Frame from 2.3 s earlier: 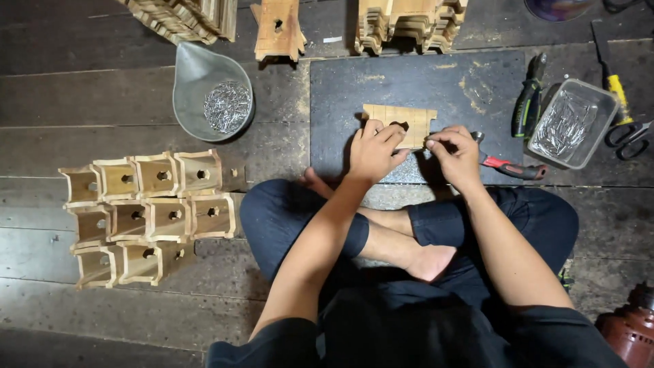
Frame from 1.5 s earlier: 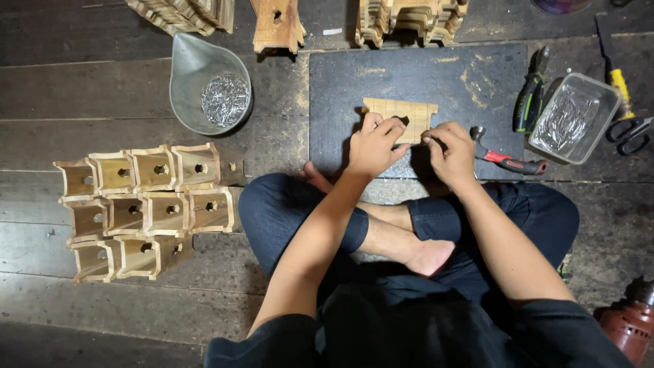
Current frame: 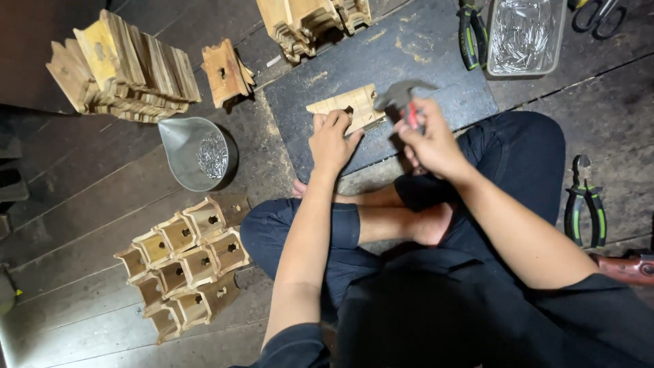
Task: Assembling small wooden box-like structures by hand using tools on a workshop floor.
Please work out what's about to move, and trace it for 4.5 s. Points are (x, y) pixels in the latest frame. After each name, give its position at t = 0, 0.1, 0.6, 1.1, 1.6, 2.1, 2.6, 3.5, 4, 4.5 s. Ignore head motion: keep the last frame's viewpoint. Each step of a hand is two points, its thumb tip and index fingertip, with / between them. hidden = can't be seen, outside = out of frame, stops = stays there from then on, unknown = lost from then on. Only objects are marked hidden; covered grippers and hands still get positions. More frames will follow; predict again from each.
claw hammer with red and black handle: (411, 110) (395, 121) (404, 110) (400, 119) (392, 124) (390, 129) (412, 96) (397, 108) (388, 122) (383, 116)
left hand: (363, 134)/(351, 127) (363, 134)/(350, 128) (363, 123)/(357, 119) (368, 123)/(367, 123) (366, 123)/(366, 123) (361, 122)/(362, 120) (362, 135)/(355, 121) (361, 132)/(351, 125) stops
right hand: (403, 129)/(406, 109) (394, 134)/(395, 114) (402, 131)/(404, 99) (399, 142)/(401, 112) (393, 143)/(393, 127) (390, 141)/(389, 132) (409, 134)/(421, 88) (401, 131)/(404, 105) (390, 143)/(390, 123) (392, 140)/(396, 118)

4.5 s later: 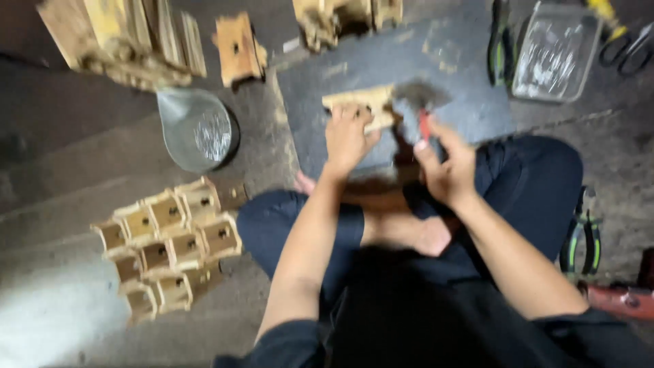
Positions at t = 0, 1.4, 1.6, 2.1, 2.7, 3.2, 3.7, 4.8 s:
small wooden box with keyhole cutout: (361, 108) (363, 105) (356, 109) (359, 91) (393, 97) (390, 98) (388, 100) (384, 99)
claw hammer with red and black handle: (423, 120) (427, 125) (450, 107) (442, 138) (429, 133) stops
left hand: (378, 133)/(372, 125) (378, 132)/(370, 123) (356, 126)/(354, 119) (357, 129)/(347, 88) (374, 117)/(361, 102) (377, 131)/(358, 103) (372, 126)/(368, 114) (366, 129)/(353, 131)
right hand: (420, 145)/(428, 123) (436, 144)/(434, 130) (454, 135)/(454, 113) (446, 142)/(451, 118) (414, 125)/(413, 111) (428, 111)/(426, 92) (537, 70)/(535, 61) (563, 47)/(564, 44)

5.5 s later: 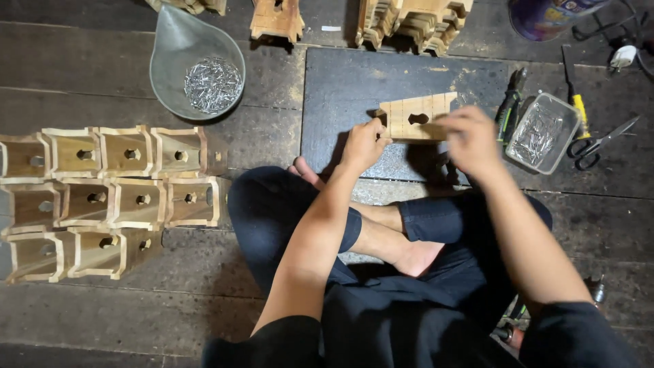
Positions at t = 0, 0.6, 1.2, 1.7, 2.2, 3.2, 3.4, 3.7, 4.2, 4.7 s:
claw hammer with red and black handle: (456, 170) (456, 170) (456, 170) (456, 170) (467, 180) (427, 136) (427, 146) (424, 149) (414, 148) (414, 155)
right hand: (454, 131)/(440, 121) (407, 138)/(402, 117) (402, 138)/(393, 125) (401, 140)/(394, 121) (468, 187)/(481, 163) (424, 156)/(422, 138) (427, 157)/(429, 141) (425, 163)/(426, 153) (419, 159)/(419, 146) (417, 166)/(418, 157)

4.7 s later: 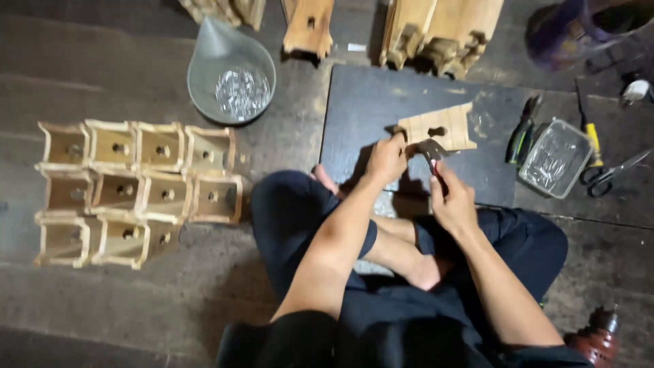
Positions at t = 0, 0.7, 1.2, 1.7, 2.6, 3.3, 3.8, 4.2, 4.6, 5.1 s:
small wooden box with keyhole cutout: (437, 131) (436, 130) (420, 138) (421, 134) (420, 140) (440, 120) (439, 121) (435, 122) (439, 122) (435, 128)
claw hammer with red and black handle: (435, 167) (485, 169) (467, 186) stops
left hand: (404, 152)/(402, 151) (406, 149)/(400, 143) (401, 144)/(383, 127) (408, 159)/(404, 118) (418, 168)/(430, 116) (416, 156)/(428, 121) (409, 144)/(408, 128) (410, 144)/(407, 128) (408, 144)/(432, 95) (407, 154)/(419, 104)
right hand: (437, 177)/(438, 168) (480, 187)/(486, 181) (516, 165)/(521, 163) (529, 173)/(540, 169) (559, 157)/(555, 157) (493, 140)/(493, 139) (426, 131)/(427, 131) (422, 134)/(424, 134) (430, 140)/(423, 136) (452, 164)/(466, 139)

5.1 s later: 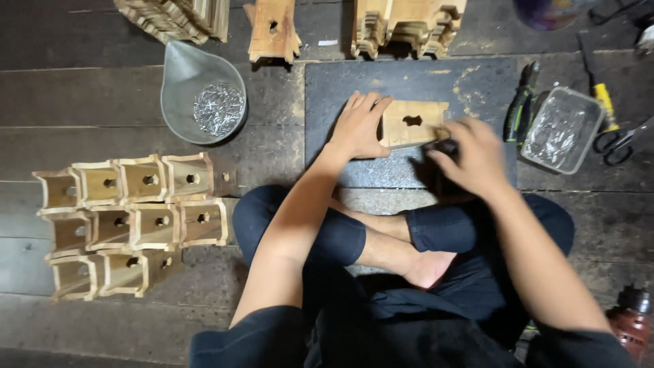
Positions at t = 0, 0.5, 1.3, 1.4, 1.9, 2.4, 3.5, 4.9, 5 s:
claw hammer with red and black handle: (450, 169) (470, 166) (430, 158) (418, 156) (454, 149) (424, 163) (443, 153) (441, 182) (441, 182)
left hand: (387, 154)/(391, 100) (389, 156)/(397, 107) (389, 156)/(397, 115) stops
right hand: (433, 160)/(443, 132) (465, 195)/(471, 154) (427, 179)/(432, 154) (422, 179)/(425, 156) (441, 173)/(453, 152) (427, 178)/(431, 158) (427, 182)/(431, 163) (538, 156)/(560, 150) (536, 146)/(549, 147)

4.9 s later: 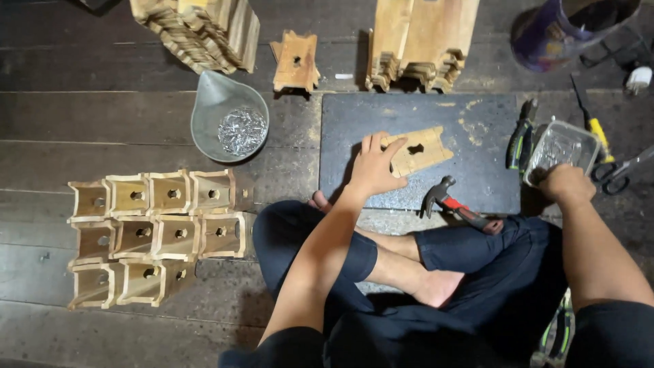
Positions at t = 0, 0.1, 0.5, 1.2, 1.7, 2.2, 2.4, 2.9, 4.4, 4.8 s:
claw hammer with red and black handle: (453, 204) (453, 204) (453, 204) (453, 204) (453, 204) (453, 204) (453, 204) (453, 204) (451, 176) (470, 174)
left hand: (404, 181)/(406, 139) (404, 180)/(406, 139) (405, 180)/(404, 140) (406, 181)/(404, 139) (404, 180)/(404, 140) (402, 179)/(403, 141) (403, 180)/(404, 140) (413, 178)/(414, 149) (422, 173)/(420, 148) (419, 173)/(419, 148)
right hand: (540, 181)/(560, 177) (538, 172)/(550, 174) (558, 169)/(564, 159) (499, 143)/(507, 140) (422, 160)/(422, 157) (428, 161)/(427, 162) (423, 162)/(422, 164) (439, 190)/(445, 156) (463, 194)/(458, 179) (475, 194)/(475, 175)

